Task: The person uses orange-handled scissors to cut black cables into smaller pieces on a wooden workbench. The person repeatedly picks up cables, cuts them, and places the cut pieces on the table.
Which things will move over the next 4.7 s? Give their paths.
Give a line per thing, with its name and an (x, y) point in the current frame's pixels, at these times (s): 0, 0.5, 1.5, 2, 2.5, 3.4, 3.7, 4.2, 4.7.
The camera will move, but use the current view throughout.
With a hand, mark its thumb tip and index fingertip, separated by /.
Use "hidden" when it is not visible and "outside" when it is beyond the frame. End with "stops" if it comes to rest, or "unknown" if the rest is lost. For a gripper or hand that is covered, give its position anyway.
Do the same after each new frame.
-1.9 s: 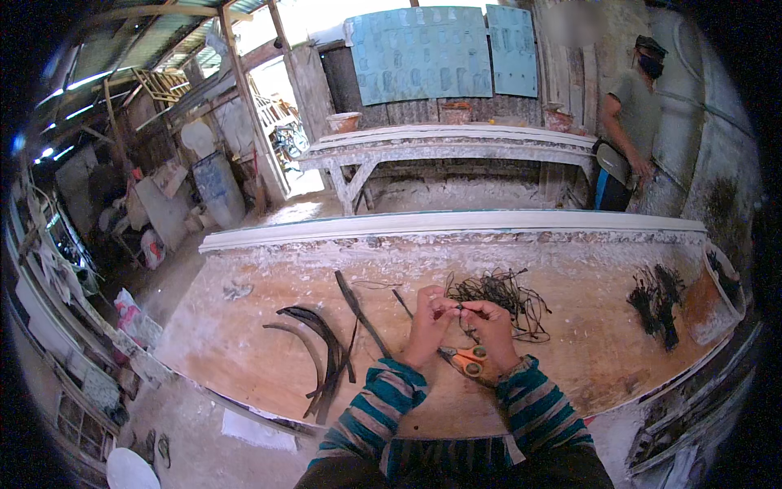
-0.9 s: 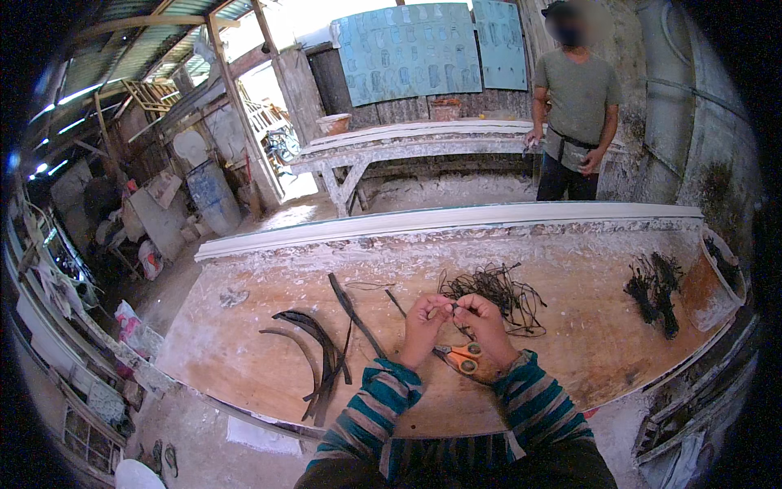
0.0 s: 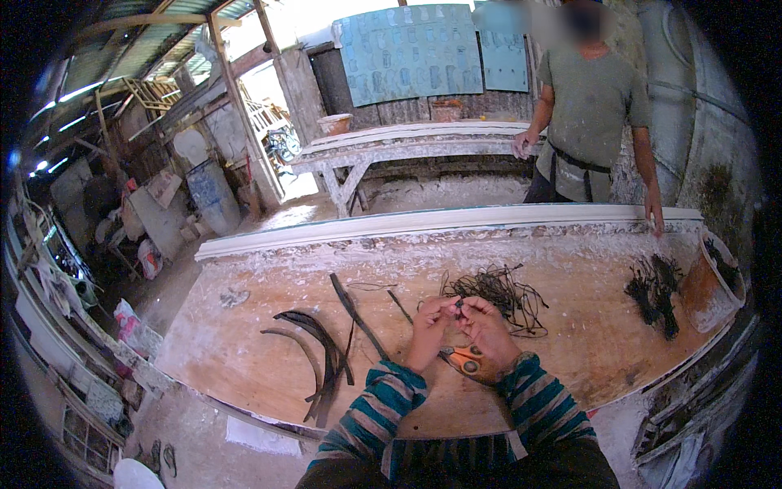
left hand: (453, 309)/(456, 298) (459, 310)/(463, 302) (453, 314)/(458, 314) (455, 317)/(460, 316) (454, 309)/(458, 304) (448, 306)/(451, 305) (447, 306)/(449, 307) (446, 305)/(448, 301) (447, 305)/(454, 307)

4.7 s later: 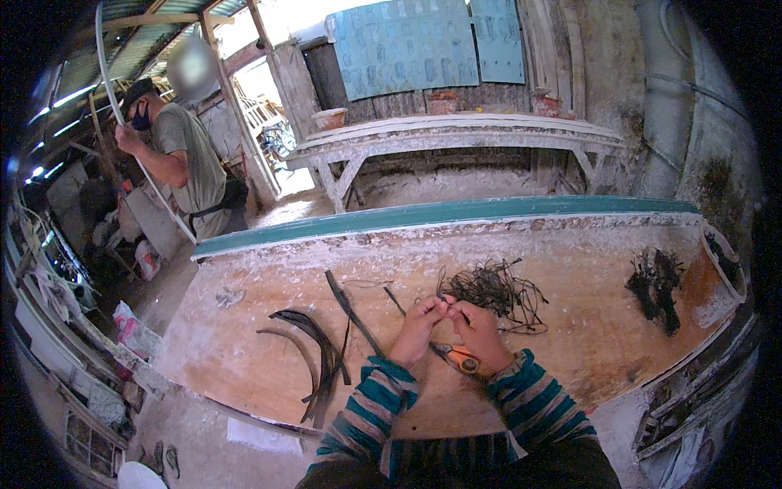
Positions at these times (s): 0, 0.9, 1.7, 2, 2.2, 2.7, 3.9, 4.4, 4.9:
thin black cable strands, looped and knotted: (445, 303) (443, 310) (446, 306) (445, 308) (444, 307) (455, 312) (460, 317) (461, 321) (440, 351)
left hand: (444, 302)/(451, 304) (435, 297)/(441, 298) (442, 304)/(453, 305) (441, 304)/(450, 304) (440, 301)/(446, 300) (450, 315)/(455, 307) (456, 308)/(459, 321) (460, 312)/(462, 321) (452, 320)/(440, 333)
right hand: (452, 312)/(450, 313) (450, 316)/(447, 318) (454, 309)/(453, 322) (454, 311)/(452, 322) (453, 311)/(449, 314) (455, 311)/(459, 310) (483, 292)/(476, 323) (462, 302)/(465, 319) (466, 310)/(476, 329)

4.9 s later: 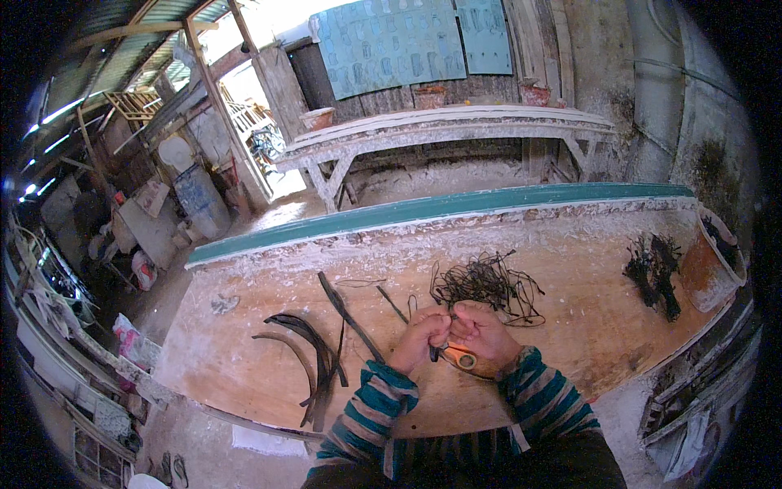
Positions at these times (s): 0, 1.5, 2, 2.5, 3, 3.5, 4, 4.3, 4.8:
thin black cable strands, looped and knotted: (436, 348) (455, 298) (442, 294) (475, 307) (439, 293) (438, 309) (463, 307) (477, 299) (414, 310)
left hand: (446, 316)/(435, 329) (440, 305)/(443, 303) (427, 298)/(426, 298) (471, 334)/(465, 336) (419, 291)/(414, 291) (430, 299)/(430, 298) (454, 316)/(453, 315) (472, 329)/(467, 328) (407, 286)/(407, 289)
right hand: (460, 306)/(471, 324) (470, 288)/(465, 281) (468, 295)/(461, 286) (484, 289)/(477, 278) (466, 294)/(468, 292) (448, 321)/(452, 320) (468, 292)/(476, 292) (491, 278)/(485, 275) (436, 337)/(439, 333)

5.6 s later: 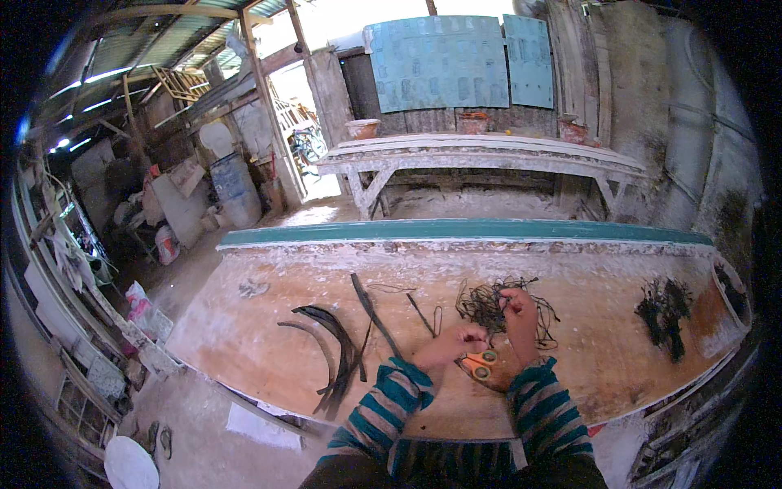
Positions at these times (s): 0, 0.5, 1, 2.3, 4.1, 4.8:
thin black cable strands, looped and knotted: (495, 320) (458, 312) (457, 325) (436, 319) (451, 326) (504, 321)
left hand: (488, 347)/(481, 348) (446, 305)/(441, 312) (455, 314)/(453, 315) (433, 298)/(431, 299) (443, 306)/(444, 306) (501, 345)/(496, 349)
right hand: (502, 301)/(503, 296) (480, 317)/(480, 313) (464, 344)/(466, 342) (452, 347)/(447, 343) (459, 350)/(459, 346) (506, 299)/(508, 299)

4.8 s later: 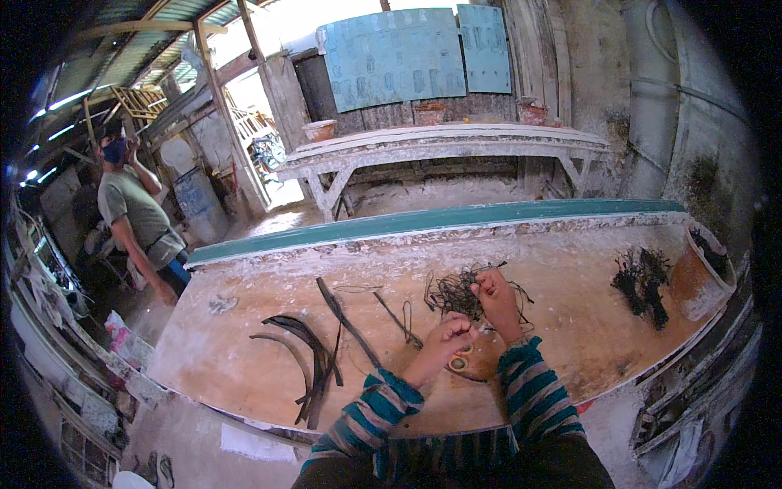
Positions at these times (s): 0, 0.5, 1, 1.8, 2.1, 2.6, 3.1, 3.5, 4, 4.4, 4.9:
thin black cable strands, looped and knotted: (477, 308) (460, 296) (420, 305) (475, 295) hidden hidden hidden hidden hidden hidden hidden
narrow flat black cable strip: (413, 337) (413, 337) (413, 337) (413, 337) (412, 341) (413, 313) (418, 293) (436, 282) (455, 275) (449, 249) (433, 258)
left hand: (475, 333)/(471, 337) (440, 305)/(438, 305) (398, 291)/(397, 295) (399, 322)/(411, 315) (404, 336)/(413, 329) (407, 308)/(408, 305) (395, 293)/(392, 290) (395, 295)/(393, 292) (400, 303)/(398, 299) (430, 303)/(433, 303) (440, 308)/(440, 308)
right hand: (476, 285)/(478, 285) (479, 286)/(481, 285) (440, 321)/(445, 321) (480, 287)/(482, 285) (471, 292)/(472, 287) (435, 325)/(439, 326) (472, 284)/(471, 299) (501, 266)/(491, 263) (513, 263)/(506, 247) (459, 296)/(457, 293) (450, 307)/(449, 305)

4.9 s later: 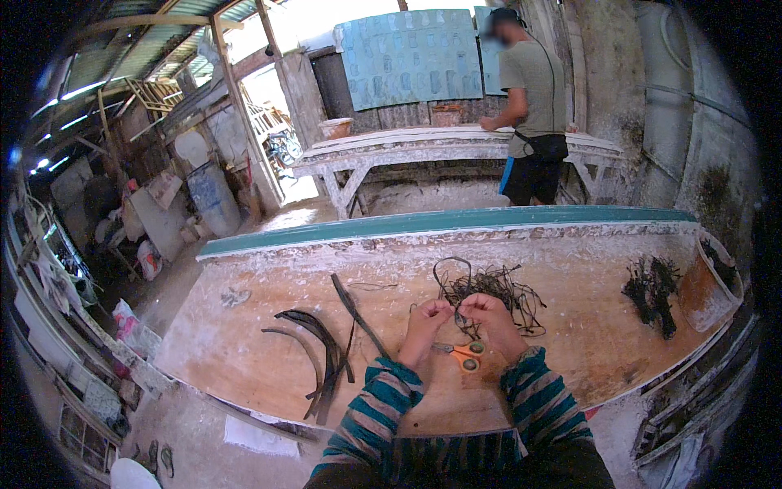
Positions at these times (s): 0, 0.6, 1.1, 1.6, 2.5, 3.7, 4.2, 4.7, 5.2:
narrow flat black cable strip: (451, 259) (453, 257) (461, 257) (440, 266) (471, 305) (432, 272) (415, 296) (415, 286) (433, 283)
left hand: (452, 309)/(453, 309) (455, 310)/(457, 310) (453, 309)/(456, 311) (451, 310)/(454, 317) (459, 326)/(460, 332) (444, 305)/(450, 312) (451, 307)/(454, 307) (446, 302)/(444, 304) (448, 306)/(445, 307)
right hand: (463, 308)/(461, 307) (462, 309)/(463, 308) (460, 310)/(462, 307) (455, 315)/(459, 313) (485, 284)/(485, 272) (456, 318)/(453, 313) (465, 303)/(463, 304) (458, 310)/(455, 309) (459, 308)/(454, 315)

